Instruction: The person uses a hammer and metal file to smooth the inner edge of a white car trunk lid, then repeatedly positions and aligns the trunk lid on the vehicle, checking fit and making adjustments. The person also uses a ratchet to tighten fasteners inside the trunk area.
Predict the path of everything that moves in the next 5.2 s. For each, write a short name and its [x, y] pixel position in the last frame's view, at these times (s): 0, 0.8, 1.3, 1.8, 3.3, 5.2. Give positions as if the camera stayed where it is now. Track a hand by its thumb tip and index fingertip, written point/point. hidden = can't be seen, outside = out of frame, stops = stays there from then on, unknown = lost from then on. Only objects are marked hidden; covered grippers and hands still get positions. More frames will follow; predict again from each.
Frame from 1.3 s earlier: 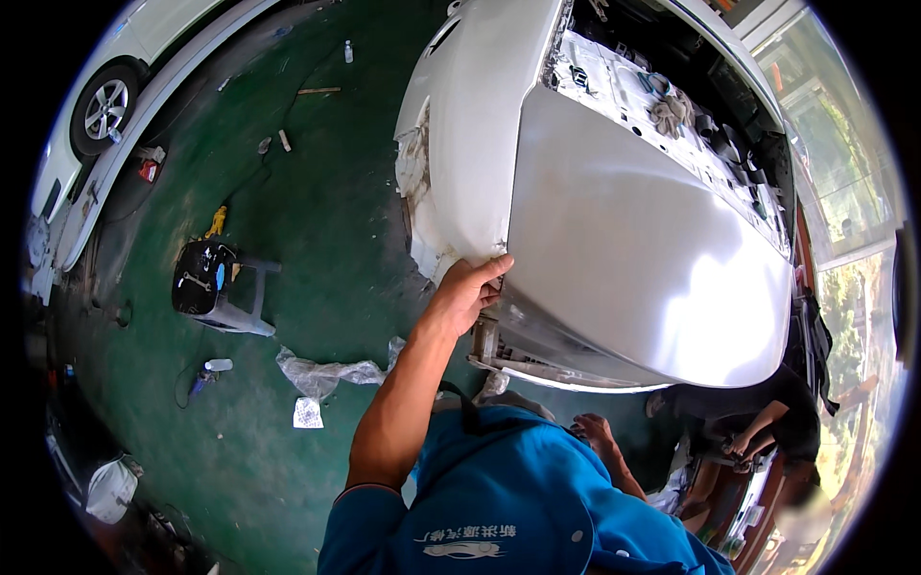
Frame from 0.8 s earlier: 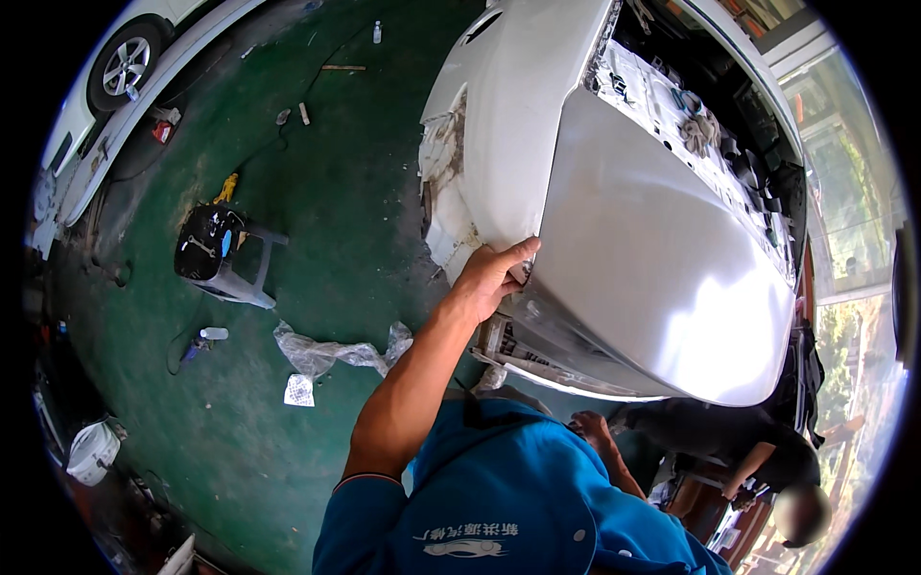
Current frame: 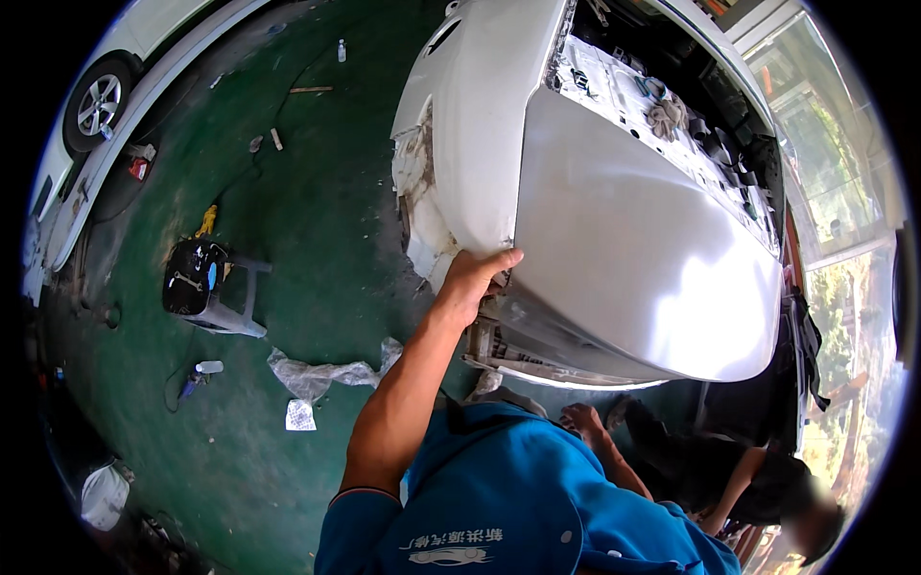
left hand: [518, 254]/[511, 254] [508, 281]/[509, 269] [506, 280]/[502, 267] [463, 237]/[431, 221] [531, 77]/[510, 58] [499, 270]/[497, 262]
right hand: [567, 409]/[562, 413] [565, 403]/[562, 407] [652, 394]/[643, 390] [697, 395]/[691, 390] [714, 351]/[713, 346] [715, 351]/[714, 346]

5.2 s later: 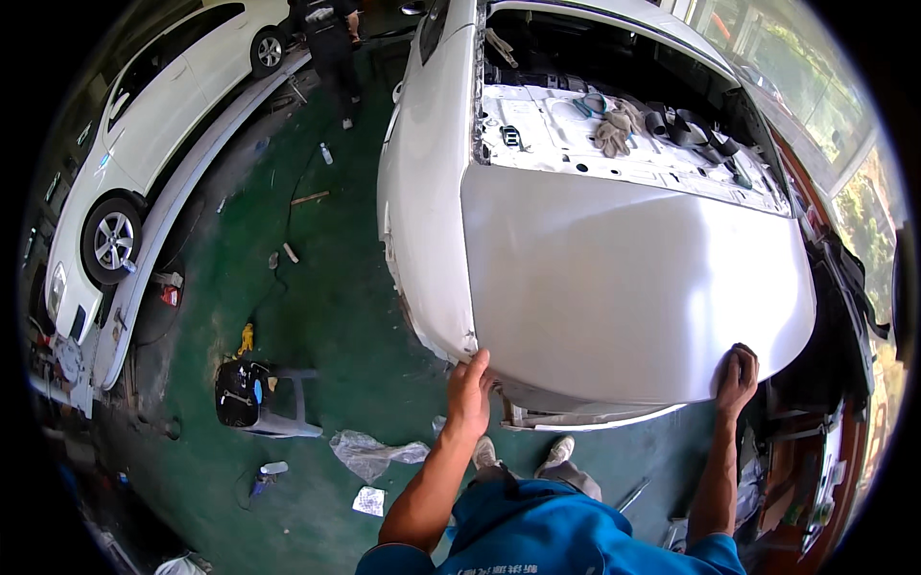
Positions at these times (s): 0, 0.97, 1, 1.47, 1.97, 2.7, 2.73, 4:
silver-grey car trunk lid: [633, 295] [614, 287] [615, 288] [631, 290] [670, 291] [680, 301] [677, 298] [750, 307]
left hand: [482, 355]/[485, 344] [511, 377]/[486, 365] [508, 376]/[485, 362] [492, 367]/[478, 342] [458, 356]/[463, 340] [465, 360]/[467, 349] [467, 364]/[469, 353] [593, 439]/[572, 429]
right hand: [739, 357]/[737, 351] [738, 366]/[744, 359] [739, 366]/[743, 359] [728, 364]/[729, 358] [711, 381]/[714, 371] [716, 386]/[719, 378] [717, 388]/[720, 380] [778, 347]/[781, 336]

